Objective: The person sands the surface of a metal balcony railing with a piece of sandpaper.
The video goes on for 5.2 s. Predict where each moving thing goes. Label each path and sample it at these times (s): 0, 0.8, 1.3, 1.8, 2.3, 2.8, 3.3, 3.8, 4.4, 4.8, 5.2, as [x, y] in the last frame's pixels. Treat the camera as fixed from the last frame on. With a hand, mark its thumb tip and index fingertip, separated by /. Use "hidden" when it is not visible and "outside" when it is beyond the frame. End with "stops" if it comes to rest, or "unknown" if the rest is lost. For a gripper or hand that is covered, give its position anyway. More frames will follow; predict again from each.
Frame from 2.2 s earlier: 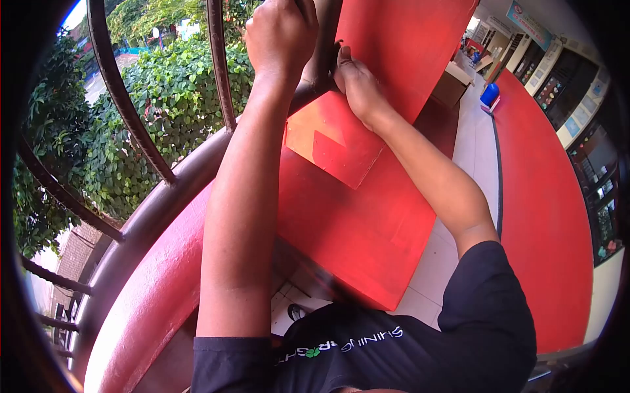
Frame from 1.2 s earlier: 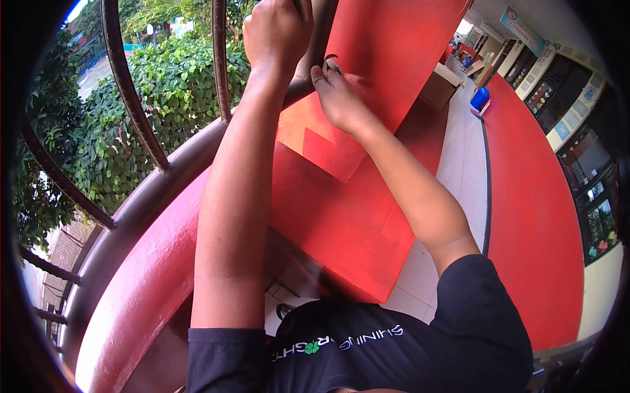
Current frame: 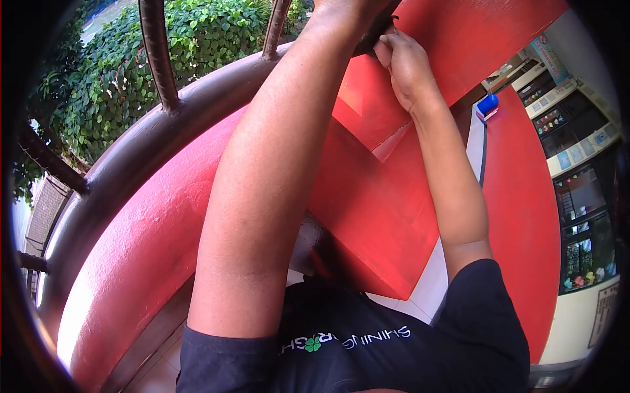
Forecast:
piece of brown sandpaper: [384, 43] [388, 46] [394, 46] [395, 40] [389, 43] [385, 47] [393, 29] [385, 45] outside hidden hidden
right hand: [387, 39]/[388, 47] [391, 36]/[378, 37] [396, 37]/[379, 37] [398, 37]/[376, 38] [392, 41]/[375, 39] [389, 44]/[378, 39] [399, 26]/[391, 18] [388, 46]/[378, 49] outside unknown

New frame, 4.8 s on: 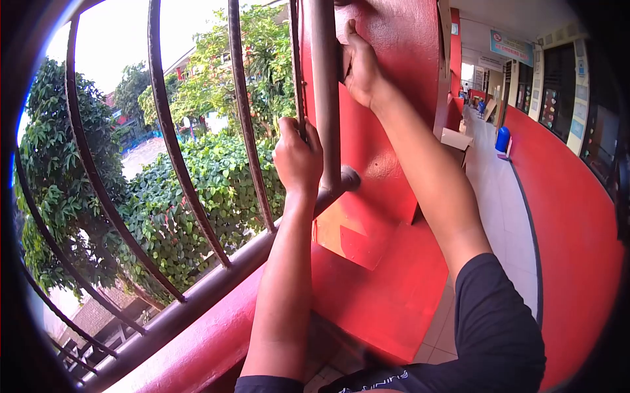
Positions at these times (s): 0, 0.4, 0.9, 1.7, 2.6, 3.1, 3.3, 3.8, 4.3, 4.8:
piece of brown sandpaper: [345, 61] [335, 31] outside [306, 8] hidden hidden hidden outside outside outside
right hand: [349, 7]/[314, 23] [314, 39]/[325, 31] [303, 9]/outside [294, 21]/outside outside outside outside outside outside outside

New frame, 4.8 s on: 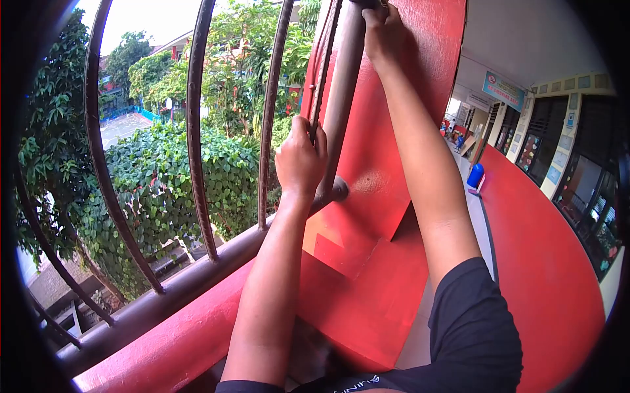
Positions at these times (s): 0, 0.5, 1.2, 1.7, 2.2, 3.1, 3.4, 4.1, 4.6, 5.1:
piece of brown sandpaper: [382, 8] [381, 5] [379, 0] [368, 17] [367, 27] [344, 107] [327, 166] [340, 181] [343, 184] [340, 175]
left hand: [318, 125]/[308, 129] [318, 127]/[308, 131] [318, 125]/[308, 130] [317, 125]/[307, 130] [318, 125]/[308, 129] [314, 123]/[307, 131] [307, 124]/[304, 131] [302, 211]/[299, 207] [225, 295]/[212, 286] [318, 209]/[314, 201]
right hand: [365, 9]/outside [374, 2]/outside outside [358, 20]/[359, 10] [357, 28]/[356, 24] [341, 131]/[344, 104] [326, 192]/[321, 167] [338, 188]/[333, 177] [344, 197]/[334, 191] [341, 185]/[334, 168]

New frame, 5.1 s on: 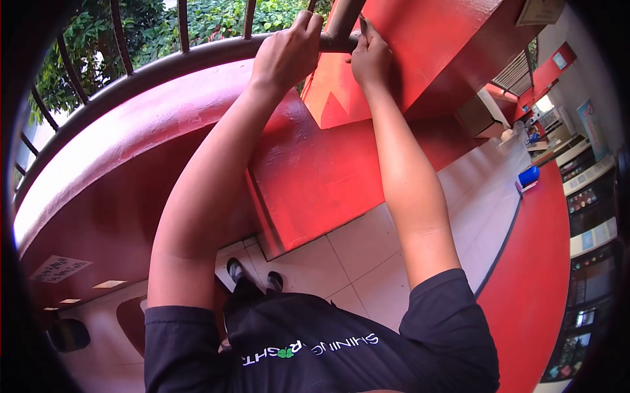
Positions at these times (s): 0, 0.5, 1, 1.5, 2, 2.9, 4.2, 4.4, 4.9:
piece of brown sandpaper: [363, 27] [357, 37] [363, 28] [359, 35] [359, 31] [360, 35] [362, 42] [362, 43] [361, 37]
left hand: [313, 38]/[311, 27] [293, 48]/[299, 22] [297, 47]/[304, 25] [294, 51]/[301, 27] [297, 48]/[304, 29] [314, 54]/[321, 34] [318, 51]/[325, 24] [320, 51]/[328, 25] [328, 48]/[331, 23]
right hand: [361, 38]/[359, 19] [351, 39]/[344, 29] [361, 36]/[355, 21] [348, 46]/[353, 40] [352, 39]/[347, 27] [364, 37]/[354, 37] [362, 35]/[360, 33] [361, 33]/[354, 42] [367, 26]/[357, 30]

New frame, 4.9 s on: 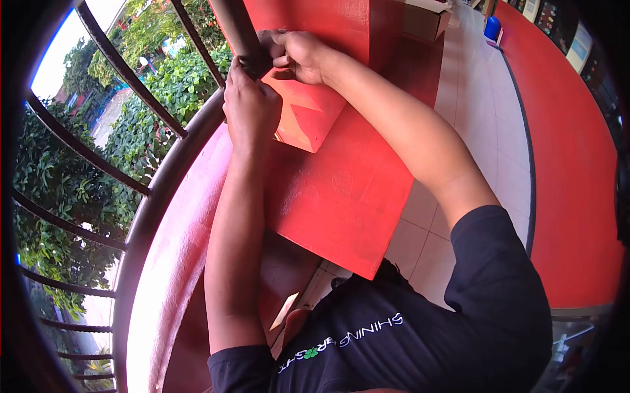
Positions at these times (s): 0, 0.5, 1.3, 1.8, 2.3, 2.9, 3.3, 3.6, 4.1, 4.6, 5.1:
piece of brown sandpaper: [272, 45] [281, 50] [270, 34] [274, 34] [283, 37] [279, 41] [276, 44] [274, 42] [276, 41] [278, 40] [268, 32]
left hand: [255, 81]/[236, 57] [257, 79]/[238, 56] [252, 82]/[236, 61] [254, 85]/[237, 61] [254, 81]/[238, 61] [249, 86]/[237, 64] [246, 87]/[240, 69] stops
right hand: [267, 31]/[263, 42] [272, 39]/[266, 51] [273, 52]/[265, 51] [282, 55]/[271, 49] [284, 54]/[274, 44] [287, 39]/[277, 27] [294, 42]/[277, 28] [287, 45]/[274, 31] [284, 43]/[282, 33] [290, 41]/[284, 32] [281, 41]/[281, 38]

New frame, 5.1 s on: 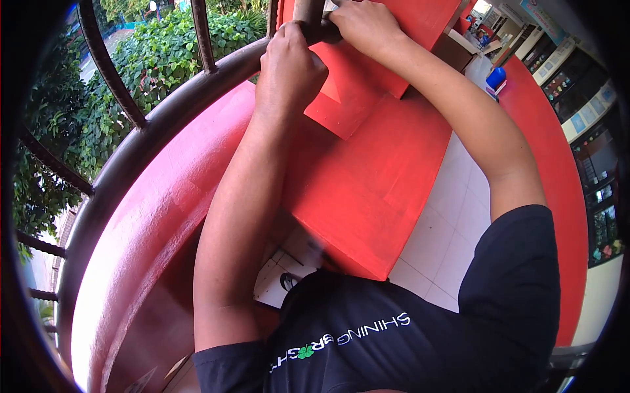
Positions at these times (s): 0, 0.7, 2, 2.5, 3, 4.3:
piece of brown sandpaper: [332, 7] [329, 13] [353, 28] [350, 25] [346, 18] [342, 36]
right hand: [341, 21]/[340, 18] [339, 28]/[325, 23] [344, 44]/[344, 17] [340, 41]/[334, 18] [337, 39]/[329, 22] [356, 32]/[348, 17]

